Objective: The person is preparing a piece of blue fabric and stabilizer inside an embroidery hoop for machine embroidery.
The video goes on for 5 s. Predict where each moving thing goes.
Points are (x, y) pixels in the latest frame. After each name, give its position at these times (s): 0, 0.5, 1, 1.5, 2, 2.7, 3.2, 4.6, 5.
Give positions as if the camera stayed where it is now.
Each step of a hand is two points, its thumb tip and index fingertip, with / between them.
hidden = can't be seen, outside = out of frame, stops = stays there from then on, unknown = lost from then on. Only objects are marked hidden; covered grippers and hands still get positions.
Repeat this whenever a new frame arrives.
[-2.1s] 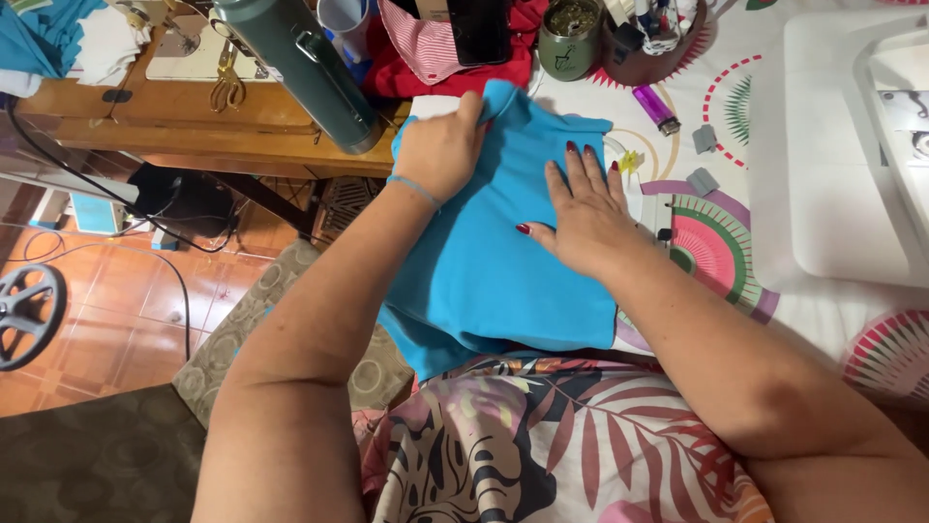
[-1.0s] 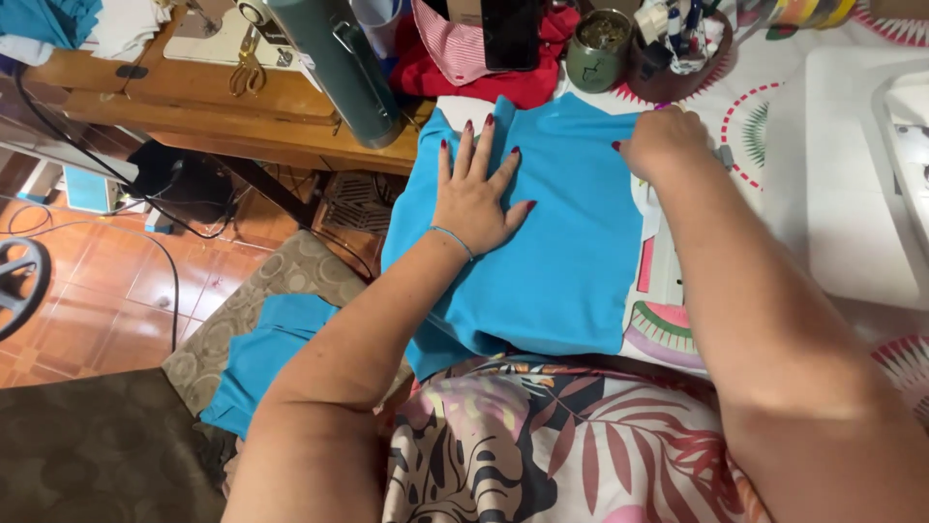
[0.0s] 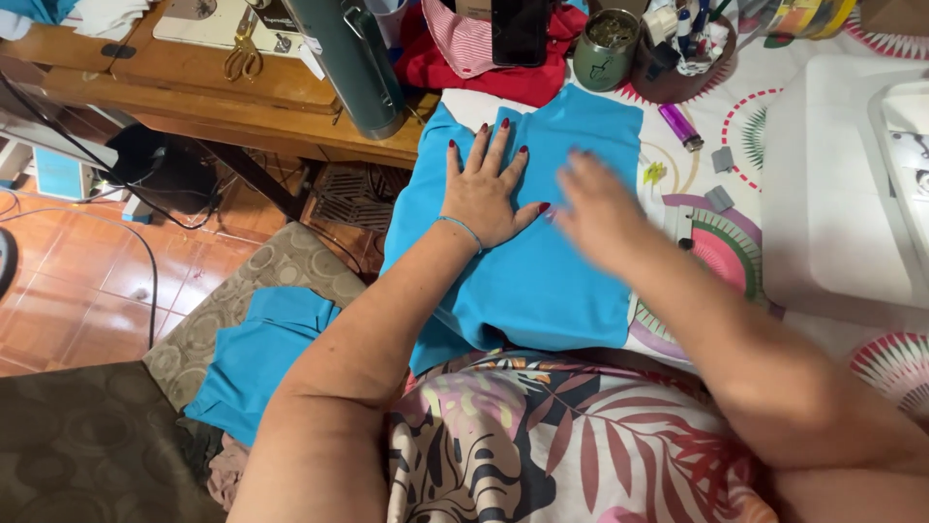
left hand: (545, 205)/(525, 152) (512, 178)/(506, 126) (529, 212)/(517, 161) (524, 212)/(509, 157) (515, 195)/(511, 158) (485, 175)/(485, 142) (500, 160)/(485, 145) (497, 146)/(491, 142) (490, 153)/(485, 124)
right hand: (555, 208)/(561, 170) (544, 256)/(560, 199) (541, 255)/(561, 199) (542, 257)/(558, 200) (541, 257)/(556, 202) stops

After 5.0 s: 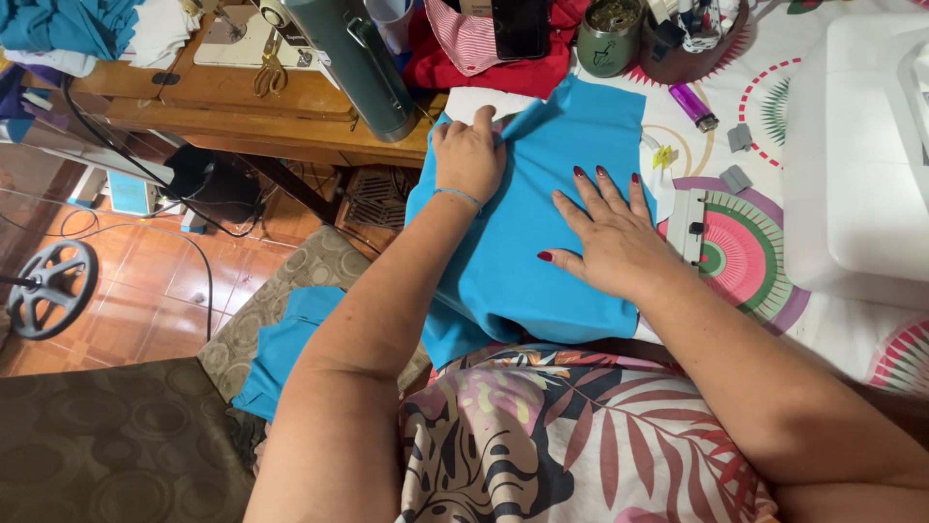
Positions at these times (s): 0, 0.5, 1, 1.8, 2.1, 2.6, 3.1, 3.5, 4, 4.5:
left hand: (496, 146)/(489, 117) (501, 143)/(490, 100) (502, 150)/(511, 132) (534, 211)/(525, 162) (538, 216)/(521, 161) (517, 205)/(501, 153) (537, 182)/(529, 134) (547, 198)/(535, 139) stops
right hand: (543, 251)/(557, 195) (543, 252)/(565, 192) (548, 250)/(580, 191) (552, 250)/(580, 189) (551, 249)/(580, 188) (549, 249)/(577, 190) (554, 247)/(584, 189) (555, 256)/(585, 191) (568, 295)/(586, 233) (621, 262)/(658, 261)

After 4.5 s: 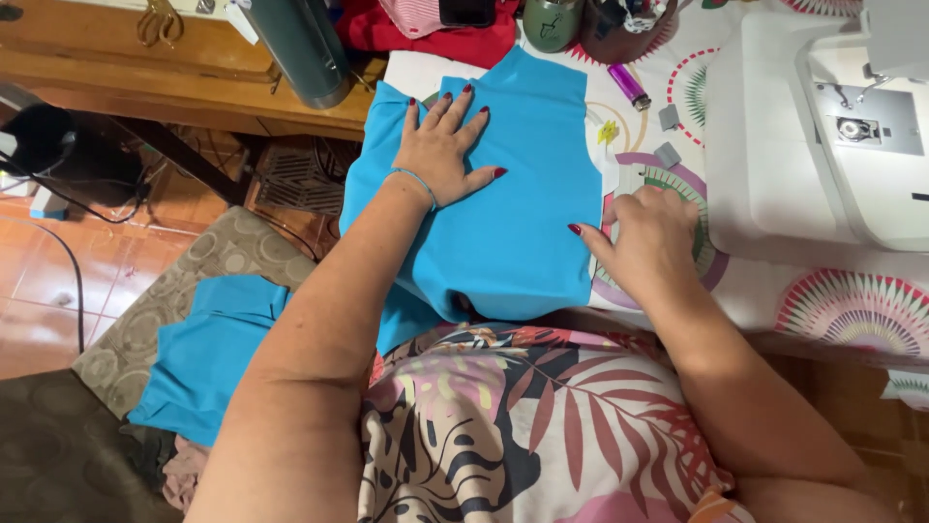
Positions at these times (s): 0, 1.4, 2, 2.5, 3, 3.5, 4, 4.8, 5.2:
right hand: (578, 233)/(613, 231) (610, 219)/(621, 226) (620, 227)/(627, 236) (590, 105)/(614, 118) (595, 108)/(601, 110) (590, 117)/(594, 113) (562, 219)/(593, 177) (576, 216)/(603, 175) (525, 192)/(529, 149)

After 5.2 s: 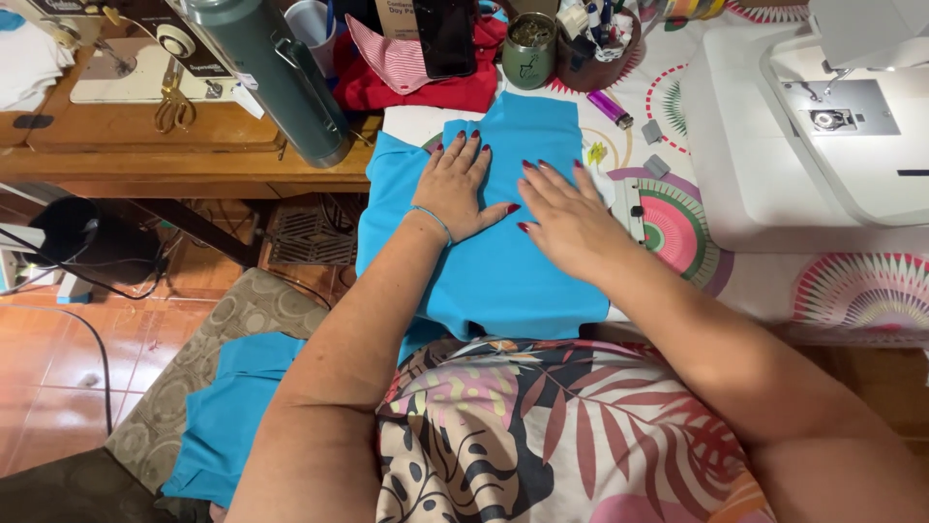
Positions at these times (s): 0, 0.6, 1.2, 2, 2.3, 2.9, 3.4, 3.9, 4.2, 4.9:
left hand: (514, 209)/(488, 151) (443, 154)/(443, 138) (435, 165)/(437, 152) (444, 178)/(434, 163) (436, 180)/(430, 166) (432, 166)/(426, 155) (464, 161)/(445, 125) (469, 166)/(468, 155) (473, 185)/(469, 149) (471, 175)/(464, 140)
right hand: (527, 222)/(525, 181) (514, 217)/(532, 174) (520, 217)/(536, 176) (521, 216)/(537, 175) (520, 217)/(538, 174) (520, 214)/(541, 174) (523, 217)/(543, 175) stops

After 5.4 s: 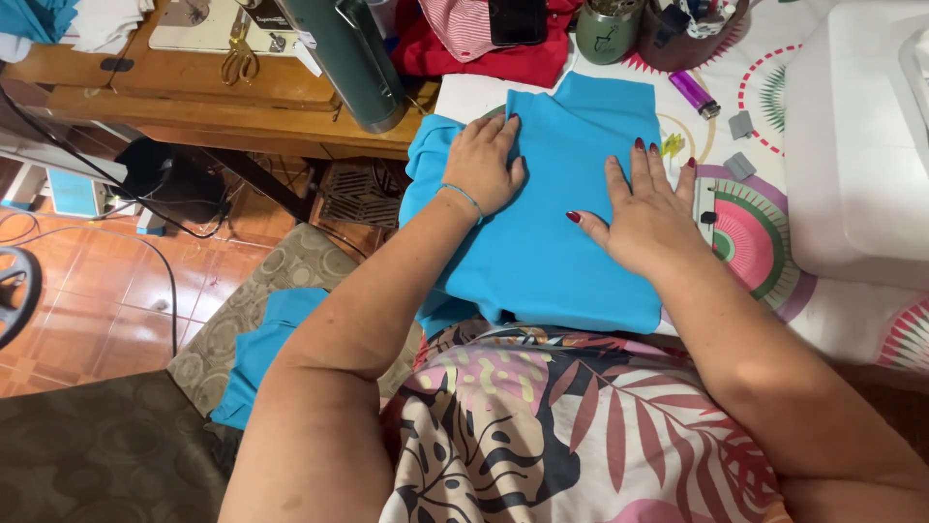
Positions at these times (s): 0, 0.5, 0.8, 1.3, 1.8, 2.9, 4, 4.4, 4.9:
left hand: (521, 160)/(515, 117) (539, 180)/(520, 115) (545, 206)/(521, 114) (506, 125)/(495, 100) (514, 117)/(510, 107) (514, 160)/(527, 129) (524, 87)/(507, 90) (518, 92)/(506, 90) (522, 164)/(534, 129)
right hand: (577, 209)/(613, 162) (578, 207)/(615, 160) (579, 208)/(615, 158) (580, 211)/(613, 157) (579, 210)/(615, 161) (575, 214)/(606, 162) (625, 115)/(644, 119) (645, 111)/(647, 113) (642, 113)/(651, 115)

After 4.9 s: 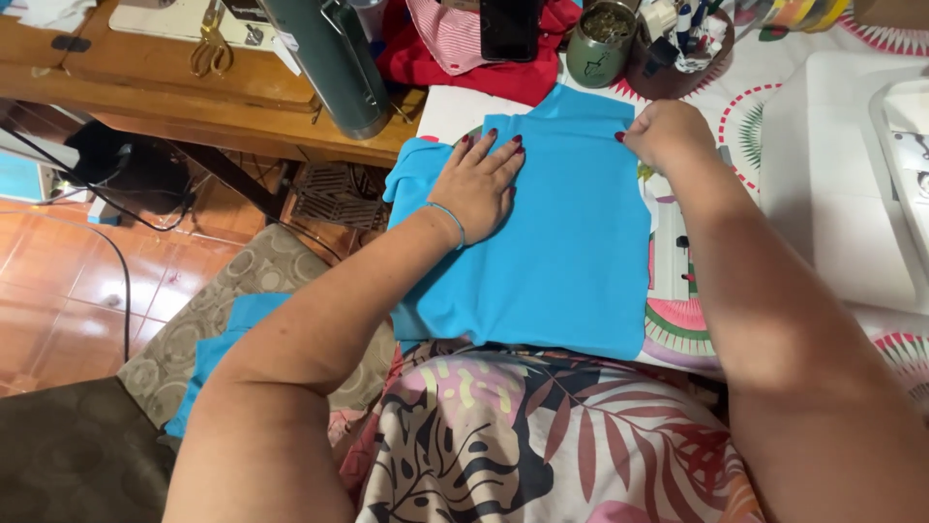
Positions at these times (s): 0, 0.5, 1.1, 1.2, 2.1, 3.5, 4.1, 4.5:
white inner embroidery hoop: (903, 182) (903, 182) outside (848, 341) (550, 245) (554, 235) stops
left hand: (506, 189)/(519, 155) (506, 196)/(517, 157) (509, 191)/(517, 152) (511, 194)/(515, 153) (511, 200)/(516, 156) (515, 201)/(519, 157) (496, 174)/(510, 142) (480, 166)/(503, 130)
right hand: (625, 145)/(632, 146) (633, 221)/(628, 196) (850, 394)/(849, 373) (767, 436)/(738, 384) (502, 332)/(489, 287) (623, 206)/(614, 174) stops

